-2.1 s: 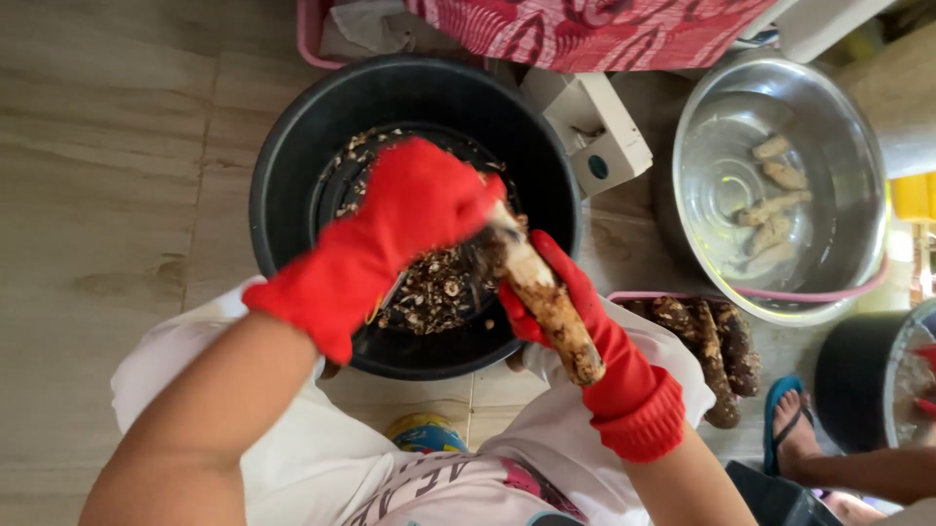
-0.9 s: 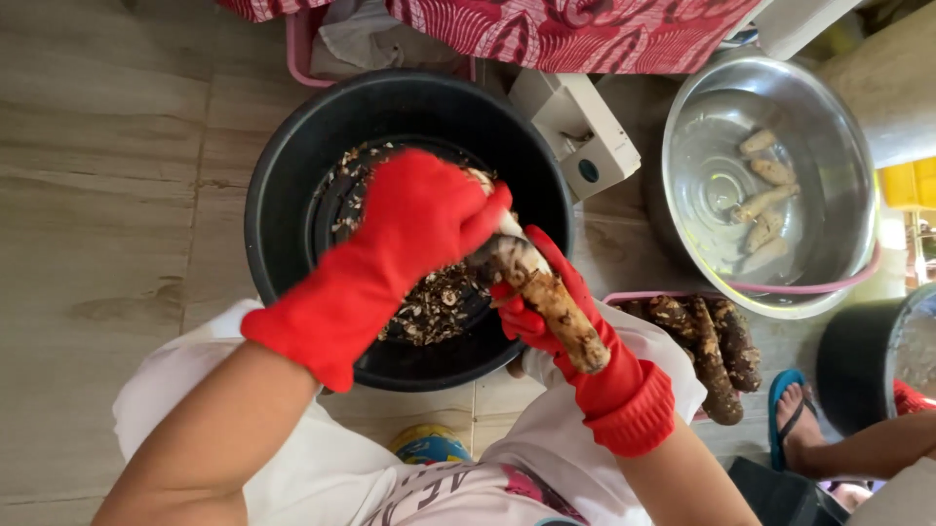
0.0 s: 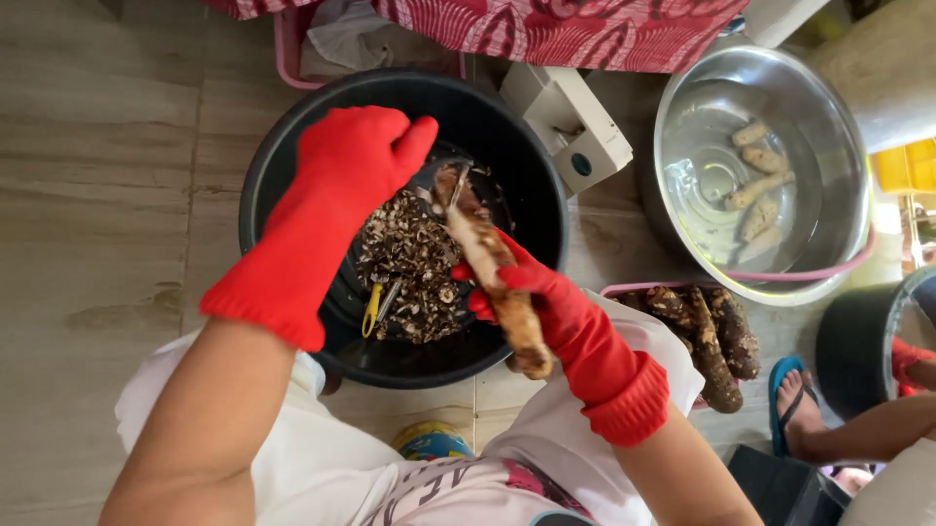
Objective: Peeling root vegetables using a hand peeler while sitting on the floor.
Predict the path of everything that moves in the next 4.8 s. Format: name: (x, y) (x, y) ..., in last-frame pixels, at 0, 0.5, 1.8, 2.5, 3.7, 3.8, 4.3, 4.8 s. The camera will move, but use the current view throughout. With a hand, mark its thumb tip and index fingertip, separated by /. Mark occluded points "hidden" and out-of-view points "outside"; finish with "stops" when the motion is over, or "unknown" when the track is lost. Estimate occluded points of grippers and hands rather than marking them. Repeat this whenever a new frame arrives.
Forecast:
long taro root: (494, 272) (489, 276) (486, 271) (488, 276) (489, 277) (482, 271) (477, 260) (474, 253)
dark metal hand peeler: (439, 175) (410, 179) (399, 174) (477, 259) (481, 257) (465, 243) (434, 192) (415, 167)
left hand: (432, 126)/(391, 153) (404, 131)/(379, 151) (386, 118)/(363, 150) (485, 205)/(453, 216) (493, 201)/(463, 216) (480, 190)/(449, 205) (431, 142)/(407, 163) (403, 111)/(379, 136)
right hand: (497, 266)/(482, 222) (481, 321)/(483, 226) (472, 311)/(479, 225) (462, 312)/(483, 227) (448, 304)/(477, 229) (468, 304)/(490, 236) stops

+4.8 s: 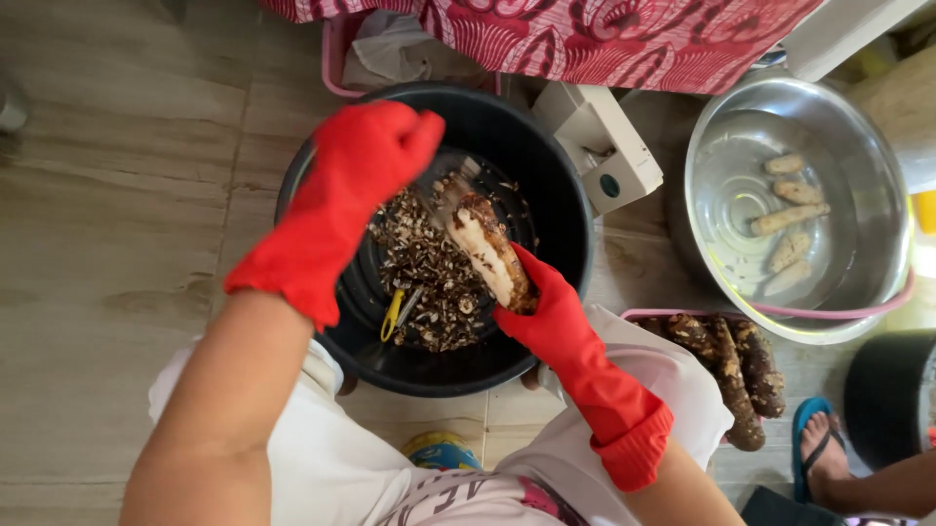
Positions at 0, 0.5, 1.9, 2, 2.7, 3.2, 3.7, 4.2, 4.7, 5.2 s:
long taro root: (494, 263) (500, 263) (490, 265) (494, 262) (493, 259) (502, 290) (495, 289) (496, 287) (493, 290) (494, 277)
dark metal hand peeler: (442, 178) (448, 190) (425, 177) (464, 205) (447, 220) (468, 199) (462, 225) (485, 266) (494, 272) (479, 262)
left hand: (434, 125)/(409, 148) (452, 135)/(414, 157) (409, 125)/(383, 147) (457, 144)/(434, 171) (471, 180)/(464, 189) (469, 159)/(444, 167) (485, 160)/(450, 179) (513, 199)/(473, 213) (511, 217)/(474, 229) (497, 203)/(473, 218)
right hand: (492, 317)/(510, 252) (491, 310)/(516, 249) (503, 317)/(506, 247) (508, 310)/(514, 243) (485, 305)/(505, 237) (477, 317)/(488, 253) (478, 330)/(474, 245) (479, 322)/(477, 265) (475, 323)/(481, 259) (482, 321)/(497, 249)

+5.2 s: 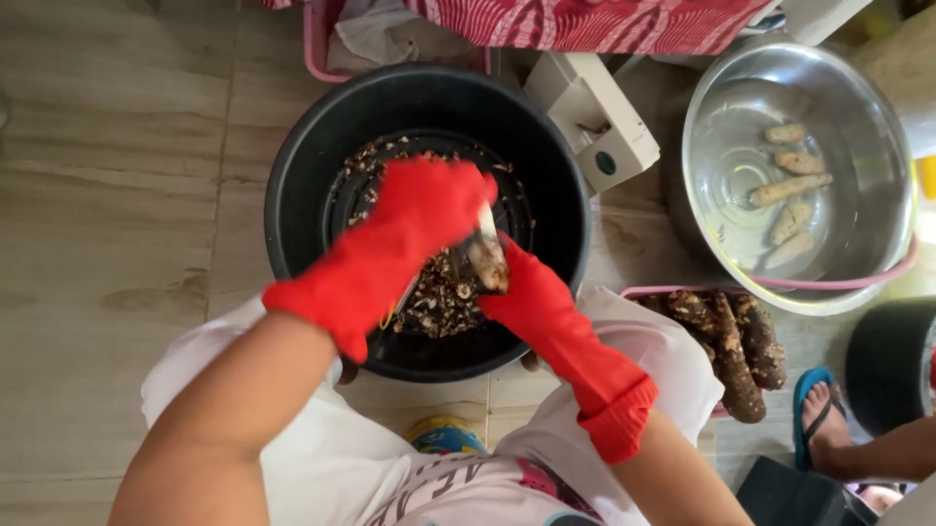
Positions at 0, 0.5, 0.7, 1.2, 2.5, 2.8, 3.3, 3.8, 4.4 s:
long taro root: (491, 266) (482, 256) (480, 253) (489, 236) (501, 295) (496, 262) (479, 251) (475, 248) (488, 251)
dark metal hand peeler: (475, 251) (450, 211) (432, 183) (428, 178) (444, 177) (444, 177) (462, 216) (440, 193) (450, 202)
left hand: (492, 191)/(467, 206) (461, 151)/(430, 179) (429, 112)/(400, 145) (438, 140)/(434, 157) (446, 114)/(402, 137) (439, 114)/(403, 135) (484, 151)/(439, 164) (430, 124)/(401, 141) (451, 137)/(415, 160)
right hand: (480, 311)/(493, 238) (489, 311)/(498, 230) (490, 311)/(498, 232) (476, 289)/(495, 219) (474, 277)/(471, 241) (472, 281)/(477, 236) (460, 286)/(477, 250) (471, 270)/(474, 227) (472, 275)/(477, 218)

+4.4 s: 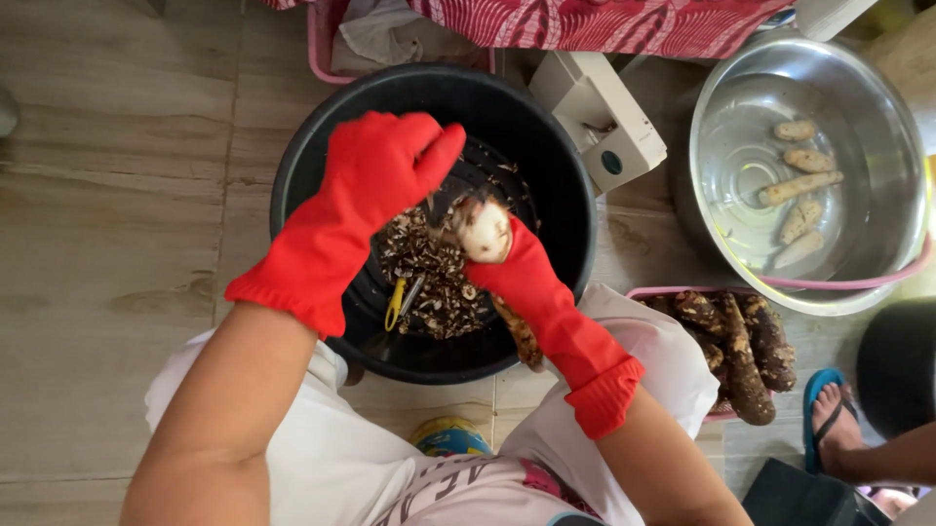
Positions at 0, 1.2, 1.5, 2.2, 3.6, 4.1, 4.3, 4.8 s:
long taro root: (490, 248) (486, 244) (483, 243) (477, 249) (502, 269) (503, 302) stops
dark metal hand peeler: (452, 199) (456, 201) (457, 209) (448, 199) (441, 162) (457, 191) (456, 193) (447, 189)
left hand: (452, 133)/(416, 157) (460, 131)/(421, 151) (467, 145)/(423, 156) (442, 132)/(411, 152) (424, 96)/(414, 103) (465, 129)/(449, 131) (469, 132)/(442, 149) (458, 138)/(437, 152)
right hand: (474, 272)/(479, 215) (474, 280)/(488, 241) (463, 275)/(486, 222) (463, 250)/(478, 219) (522, 215)/(484, 218) (520, 232)/(466, 264) (535, 235)/(462, 252) (497, 243)/(464, 276)

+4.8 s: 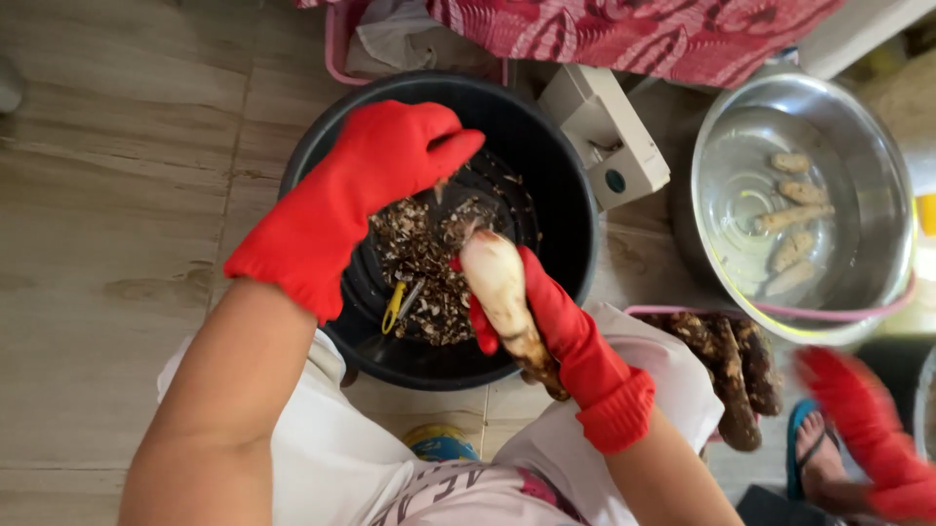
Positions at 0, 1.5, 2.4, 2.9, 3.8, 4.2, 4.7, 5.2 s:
long taro root: (510, 310) (500, 287) (509, 272) (520, 275) (524, 278) (512, 282) (504, 296) (501, 289)
dark metal hand peeler: (461, 193) (455, 216) (429, 147) (436, 168) (456, 186) (456, 194) (488, 245) (498, 263)
left hand: (476, 144)/(452, 156) (465, 166)/(447, 163) (406, 81)/(381, 101) (436, 105)/(409, 111) (460, 125)/(468, 108) (453, 134)/(454, 134) (501, 189)/(478, 189) (516, 204)/(485, 207)
right hand: (507, 249)/(471, 280) (503, 315)/(484, 248) (528, 285)/(493, 284) (530, 286)/(497, 300) (544, 285)/(518, 323) (517, 297)/(493, 252) (481, 297)/(496, 239) (475, 297)/(497, 235)

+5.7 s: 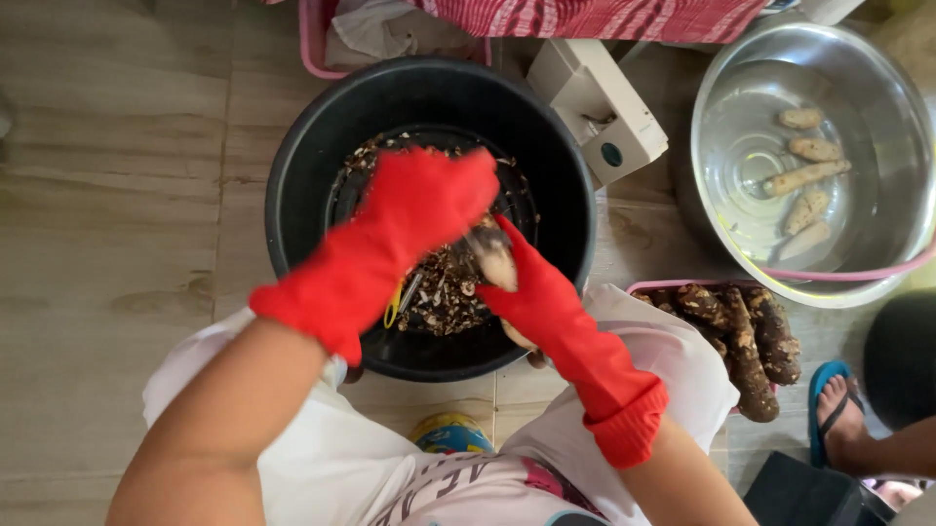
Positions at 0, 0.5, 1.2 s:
long taro root: (499, 269) (487, 247) (488, 242)
dark metal hand peeler: (483, 238) (429, 188) (411, 170)
left hand: (486, 183)/(463, 184) (419, 122)/(393, 133) (389, 115)/(380, 102)
right hand: (482, 292)/(505, 219) (490, 287)/(506, 214) (504, 299)/(514, 219)

